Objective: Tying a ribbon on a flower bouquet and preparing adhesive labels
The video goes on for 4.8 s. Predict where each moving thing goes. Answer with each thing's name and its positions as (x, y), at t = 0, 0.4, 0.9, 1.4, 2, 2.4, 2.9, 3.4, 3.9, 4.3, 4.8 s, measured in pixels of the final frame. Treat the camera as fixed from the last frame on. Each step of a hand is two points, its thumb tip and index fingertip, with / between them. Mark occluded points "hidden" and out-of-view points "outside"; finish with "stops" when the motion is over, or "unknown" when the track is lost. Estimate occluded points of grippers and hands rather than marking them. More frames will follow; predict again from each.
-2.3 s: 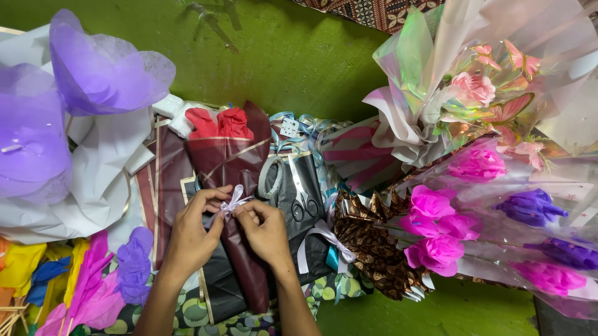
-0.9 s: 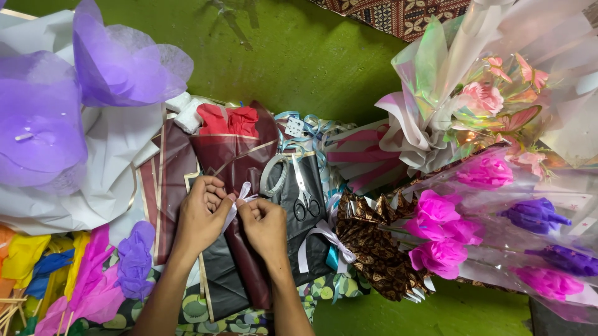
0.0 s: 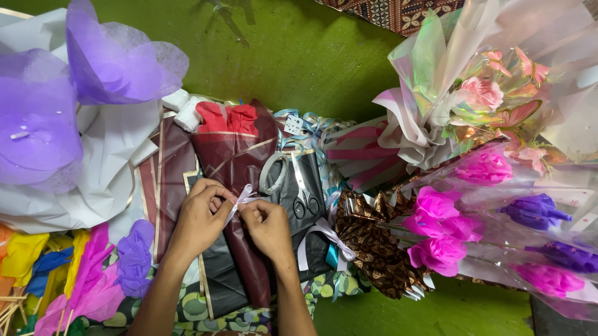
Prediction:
red flower bouquet in maroon wrap: (237, 180) (235, 180) (236, 180) (239, 180) (239, 180) (238, 178) (241, 169) (220, 160) (255, 140) (258, 133) (267, 138)
lilac ribbon bow: (238, 202) (235, 200) (238, 195) (241, 195) (242, 193) (239, 195) (249, 224) (247, 237) (258, 205) (263, 199) (256, 207)
left hand: (231, 200)/(231, 200) (226, 197)/(227, 199) (228, 191)/(226, 193) (231, 189)/(216, 183) (233, 190)/(222, 187) (214, 181)/(202, 182) (208, 221)/(224, 164) (208, 201)/(231, 160) (233, 152)/(221, 145) (285, 134)/(260, 152) (285, 118)/(275, 123)
right hand: (242, 209)/(240, 214) (240, 208)/(239, 214) (241, 205)/(249, 221) (243, 204)/(253, 222) (241, 201)/(251, 219) (252, 211)/(263, 224) (244, 278)/(262, 236) (230, 281)/(253, 245) (256, 245)/(288, 221) (260, 233)/(291, 212) (251, 237)/(273, 221)

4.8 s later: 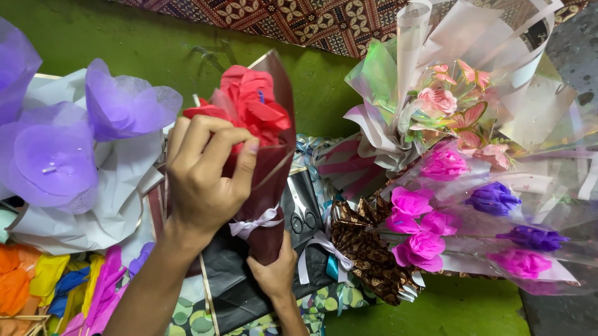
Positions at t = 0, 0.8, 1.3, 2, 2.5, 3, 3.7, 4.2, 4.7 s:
red flower bouquet in maroon wrap: (257, 159) (276, 149) (246, 148) (31, 157) outside (28, 271) stops
lilac ribbon bow: (254, 224) (271, 218) (261, 207) (143, 249) hidden hidden hidden hidden hidden
black wrapping sheet with gold border: (234, 271) (234, 271) (234, 271) (234, 271) (234, 271) (234, 271) (240, 252) (229, 256) (227, 252)
roll of clear tape: (266, 192) (266, 192) (266, 192) (266, 192) (266, 192) (266, 192) (259, 188) (292, 169) (297, 162)
left hand: (252, 136)/(247, 140) (245, 156)/(227, 136) (268, 214)/(254, 190) (186, 274)/(179, 245) outside unknown
right hand: (250, 253)/(270, 236) (243, 245)/(256, 235) (232, 254)/(239, 226) (215, 303)/(208, 242) (213, 277)/(211, 252) (218, 266)/(219, 253) (242, 225)/(246, 205) (273, 201)/(278, 185) (281, 214)/(296, 199)

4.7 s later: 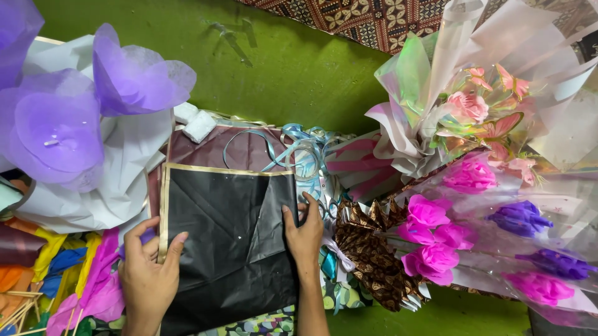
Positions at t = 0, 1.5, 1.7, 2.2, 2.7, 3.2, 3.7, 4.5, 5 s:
white foam block: (199, 126) (199, 126) (199, 126) (199, 126) (213, 177) (221, 194) (232, 190) (240, 146) (248, 153)
light blue ribbon: (249, 147) (249, 147) (249, 147) (249, 147) (249, 147) (249, 147) (249, 147) (249, 147) (253, 135)
left hand: (183, 237)/(157, 225) (237, 195)/(219, 168) (236, 194)/(220, 170) (166, 179)/(169, 141) (218, 187)/(201, 165) (231, 206)/(217, 179) (237, 193)/(242, 173) (247, 148)/(241, 131) (249, 159)/(250, 139)
right hand: (286, 208)/(301, 193) (269, 219)/(285, 198) (269, 219)/(285, 197) (270, 219)/(285, 198) (270, 219)/(285, 198) (269, 219)/(285, 198) (269, 218)/(285, 197) (282, 202)/(283, 197) (261, 147)/(261, 153)

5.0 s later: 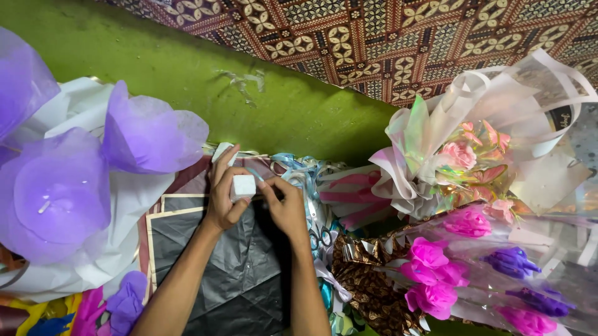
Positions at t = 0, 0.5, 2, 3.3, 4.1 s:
white foam block: (244, 187) (231, 175) (268, 171) (271, 181) (268, 182)
light blue ribbon: (258, 177) (309, 208) (288, 223) (306, 214) (295, 217)
left hand: (250, 197)/(249, 176) (241, 184)/(228, 165) (280, 184)/(285, 154) (283, 196)/(291, 162) (281, 194)/(290, 164)
right hand: (259, 182)/(259, 188) (365, 232)/(345, 236) (296, 163)/(290, 156) (388, 243)/(374, 243) (293, 171)/(292, 162)

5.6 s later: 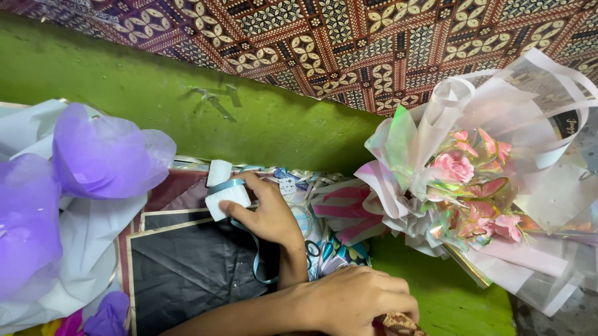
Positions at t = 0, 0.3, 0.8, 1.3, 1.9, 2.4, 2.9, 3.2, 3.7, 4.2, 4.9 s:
white foam block: (228, 201) (226, 202) (216, 206) (246, 193) (318, 170) (302, 176) (290, 158) (288, 159) (260, 169) (256, 192) (266, 206)
light blue ribbon: (232, 185) (229, 186) (221, 189) (248, 180) (252, 166) (256, 192) (245, 185) (231, 190) (226, 161) (206, 169) (235, 185)
magenta and purple flower bouquet in batik wrap: (400, 324) (448, 315) (454, 307) stops
left hand: outside/(412, 321) (429, 296)/(411, 276) (413, 285)/(388, 248) (246, 196)/(242, 173) (193, 190)/(199, 195) (246, 201)/(247, 201) (235, 188)/(231, 193) (237, 185)/(232, 191) (240, 176)/(240, 174) (228, 168)/(220, 170) (257, 181)/(262, 182)
right hand: (223, 203)/(227, 187) (222, 205)/(226, 187) (211, 211)/(216, 191) (241, 200)/(246, 175) (313, 172)/(325, 158) (295, 187)/(305, 165) (288, 164)/(294, 161) (289, 169)/(290, 159) (259, 184)/(272, 164) (268, 211)/(260, 176) (269, 227)/(263, 181)

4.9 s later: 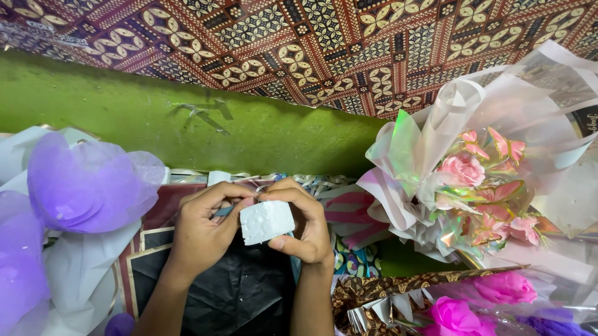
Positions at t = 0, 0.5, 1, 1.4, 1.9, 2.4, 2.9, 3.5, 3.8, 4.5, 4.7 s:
white foam block: (267, 222) (282, 208) (293, 191) (280, 189) (257, 190) (272, 199) (275, 192) (254, 190) (267, 199) (271, 198) (278, 199)
light blue ribbon: (234, 203) (244, 203) (243, 203) (244, 204) (270, 185) (289, 198) (287, 190) (261, 192) (274, 206) (234, 206) (237, 210)
left hand: (256, 197)/(261, 198) (263, 227)/(269, 197) (258, 199)/(263, 196) (250, 195)/(256, 196) (250, 203)/(242, 181) (259, 212)/(260, 181) (244, 191)/(251, 196) (253, 201)/(245, 179) (264, 221)/(256, 186) (265, 212)/(250, 200) (265, 215)/(255, 211)
right hand: (271, 245)/(262, 195) (285, 229)/(288, 192) (287, 210)/(298, 175) (274, 206)/(291, 174) (275, 225)/(273, 190) (288, 208)/(266, 180) (278, 209)/(283, 175) (258, 210)/(274, 180) (279, 215)/(268, 181) (274, 221)/(281, 181) (290, 209)/(276, 182)

